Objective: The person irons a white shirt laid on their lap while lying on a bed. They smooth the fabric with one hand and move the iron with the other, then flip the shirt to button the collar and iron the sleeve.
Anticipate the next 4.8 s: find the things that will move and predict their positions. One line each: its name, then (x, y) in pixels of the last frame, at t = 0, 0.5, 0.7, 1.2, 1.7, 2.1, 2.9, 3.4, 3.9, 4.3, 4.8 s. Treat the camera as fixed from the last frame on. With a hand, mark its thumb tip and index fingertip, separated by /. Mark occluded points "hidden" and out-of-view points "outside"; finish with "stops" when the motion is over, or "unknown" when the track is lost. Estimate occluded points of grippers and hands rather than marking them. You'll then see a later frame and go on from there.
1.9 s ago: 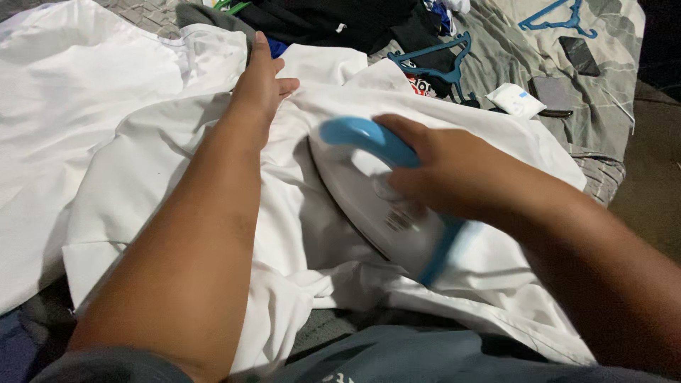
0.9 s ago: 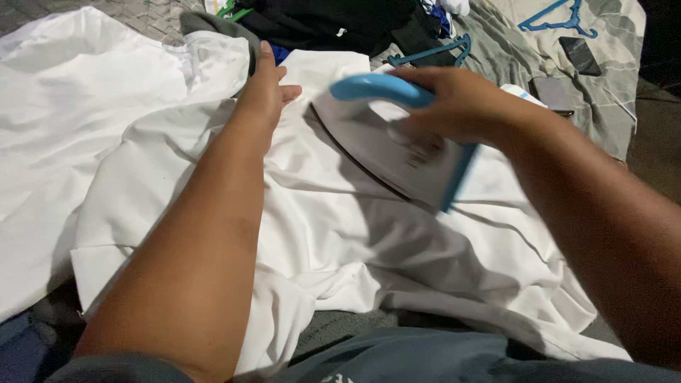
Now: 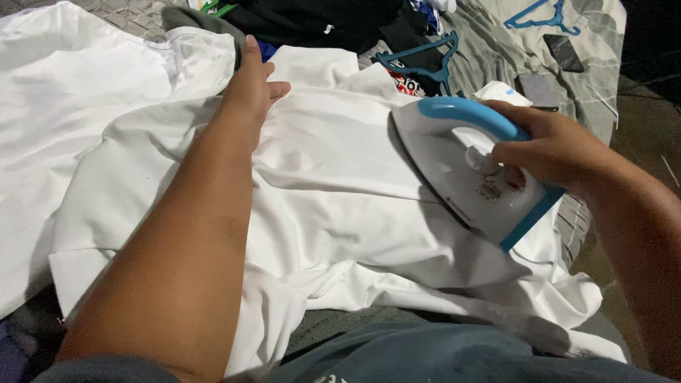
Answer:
blue and white iron: (476, 168) (413, 161) (563, 175) (620, 245) (612, 222) (660, 214) outside stops
white buttoned shirt: (319, 213) (315, 218) (321, 213) (337, 208) (341, 209) (346, 193) (347, 198) (428, 109) (411, 154) (406, 159) (394, 166)
left hand: (251, 41)/(271, 65) (253, 51)/(269, 69) (252, 49)/(268, 69) (287, 83)/(272, 67) (266, 101)/(245, 82) (219, 3)/outside (224, 68)/(195, 83) (294, 63)/(271, 59) (217, 167)/(206, 166) (246, 97)/(248, 109) (199, 189)/(183, 151)
right hand: (493, 161)/(480, 108) (396, 155)/(384, 95) (517, 169)/(512, 118) (598, 225)/(621, 206) (576, 204)/(603, 189) (555, 230)/(571, 200) (566, 155)/(546, 154) (630, 134)/(610, 137) (602, 211)/(581, 223) (626, 182)/(624, 166) (554, 275)/(544, 276)

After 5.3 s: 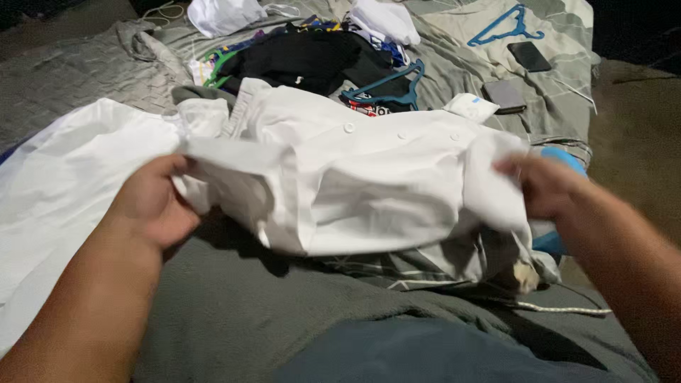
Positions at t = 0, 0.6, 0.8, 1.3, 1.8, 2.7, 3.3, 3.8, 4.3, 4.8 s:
white buttoned shirt: (351, 181) (341, 203) (348, 229) (355, 227) (355, 225) (321, 219) (333, 233) (338, 212) (364, 189) (365, 214)
left hand: (187, 147)/(208, 146) (135, 253)/(164, 243) (137, 292)/(166, 283) (319, 182)/(301, 176) (251, 123)/(245, 116) (183, 147)/(199, 139) (263, 155)/(220, 124) (171, 60)/(185, 51) unknown
right hand: (497, 160)/(492, 169) (555, 127)/(556, 125) (570, 160)/(570, 155) (412, 175)/(403, 151) (457, 139)/(449, 125) (362, 106)/(349, 88) (344, 122)/(334, 102) (393, 165)/(383, 167) (462, 85)/(488, 66) (488, 122)/(482, 108)

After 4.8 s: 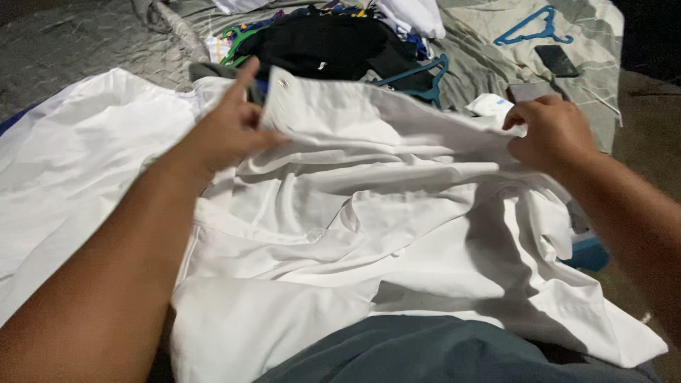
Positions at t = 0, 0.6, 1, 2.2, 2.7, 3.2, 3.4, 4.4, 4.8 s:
white buttoned shirt: (378, 218) (370, 238) (364, 223) (356, 232) (347, 230) (351, 235) (350, 232) stops
left hand: (281, 139)/(256, 70) (306, 139)/(306, 128) (292, 194)/(310, 185) (310, 165)/(313, 163) (296, 189)/(306, 182) (310, 189)/(298, 176) (301, 194)/(281, 156) (307, 163)/(312, 165) (304, 176)/(313, 173)
right hand: (515, 131)/(510, 116) (359, 230)/(355, 222) (387, 197)/(378, 193) (350, 203)/(327, 207) (329, 210)/(323, 181) (326, 221)/(325, 196) (332, 214)/(325, 198) (347, 189)/(340, 197) (339, 201)/(332, 195)

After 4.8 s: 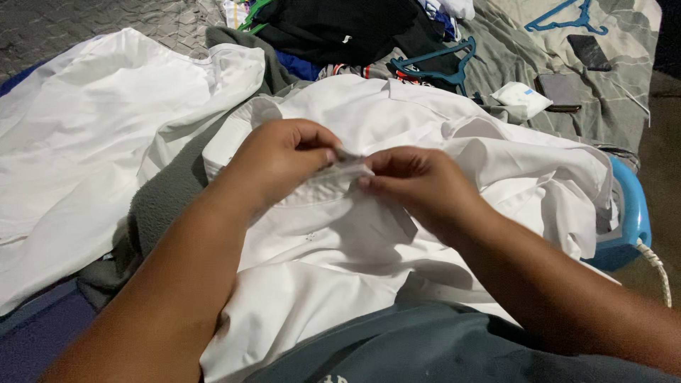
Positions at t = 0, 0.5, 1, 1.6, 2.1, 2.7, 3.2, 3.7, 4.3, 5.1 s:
white buttoned shirt: (372, 213) (376, 187) (370, 214) (371, 215) (374, 210) (378, 212) (377, 206) (375, 210) (371, 211) (385, 206)
left hand: (331, 153)/(339, 151) (306, 135)/(326, 121) (287, 125)/(312, 116) (308, 160)/(322, 169) (253, 142)/(275, 137) (351, 199)/(337, 193) (310, 149)/(320, 147) (298, 134)/(296, 129) (280, 147)/(289, 112) (310, 166)/(305, 139)
right hand: (366, 183)/(358, 176) (353, 241)/(361, 241) (361, 186)/(361, 181) (359, 208)/(367, 184) (353, 148)/(348, 137) (406, 100)/(393, 101) (420, 98)/(404, 105) (361, 151)/(357, 135) (335, 161)/(334, 144) (447, 186)/(428, 142)

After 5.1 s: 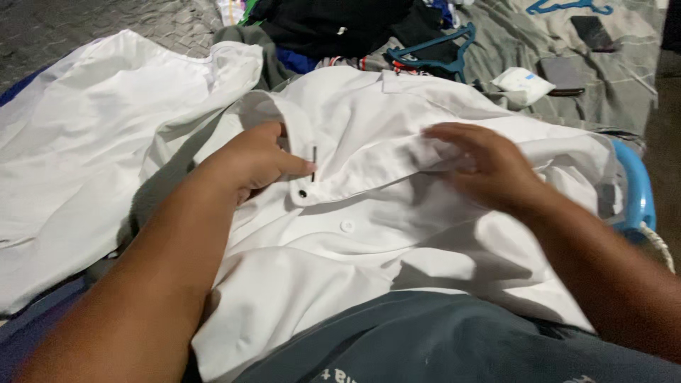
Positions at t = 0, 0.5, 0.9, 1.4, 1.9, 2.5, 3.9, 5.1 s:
white buttoned shirt: (388, 202) (395, 198) (399, 202) (406, 158) (398, 187) (390, 199) (394, 202) (427, 169)
left hand: (312, 165)/(306, 139) (273, 142)/(261, 119) (264, 135)/(269, 116) (254, 58)/(260, 30) (264, 125)/(273, 101) (271, 148)/(227, 94) (288, 140)/(269, 112) (294, 82)/(313, 97)
right hand: (451, 180)/(430, 136) (546, 162)/(553, 139) (580, 178)/(598, 147) (600, 165)/(598, 169) (664, 182)/(671, 173) (464, 163)/(460, 141) (588, 189)/(601, 189) (622, 159)/(606, 177)

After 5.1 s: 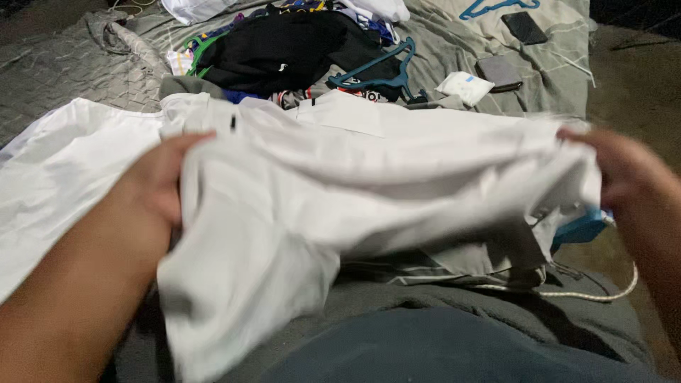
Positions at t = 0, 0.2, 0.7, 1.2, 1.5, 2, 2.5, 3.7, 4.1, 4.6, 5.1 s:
white buttoned shirt: (367, 191) (354, 91) (369, 119) (367, 126) (367, 113) (356, 109) (356, 132) (367, 136) (372, 148) stops
left hand: (215, 133)/(239, 143) (223, 46)/(247, 52) (265, 122)/(290, 132) (279, 141)/(297, 137) (249, 120)/(266, 111) (227, 119)/(234, 114) (241, 186)/(281, 196) (397, 220)/(403, 217) (413, 262)/(411, 262) (408, 280)/(406, 292) (396, 273)/(393, 291)
right hand: (549, 151)/(543, 168) (538, 128)/(537, 142) (541, 141)/(534, 150) (373, 230)/(371, 200) (406, 169)/(408, 93) (426, 108)/(422, 101) (400, 214)/(396, 180) (435, 177)/(429, 159) (479, 203)/(477, 185) (405, 190)/(411, 152) (513, 178)/(541, 157)

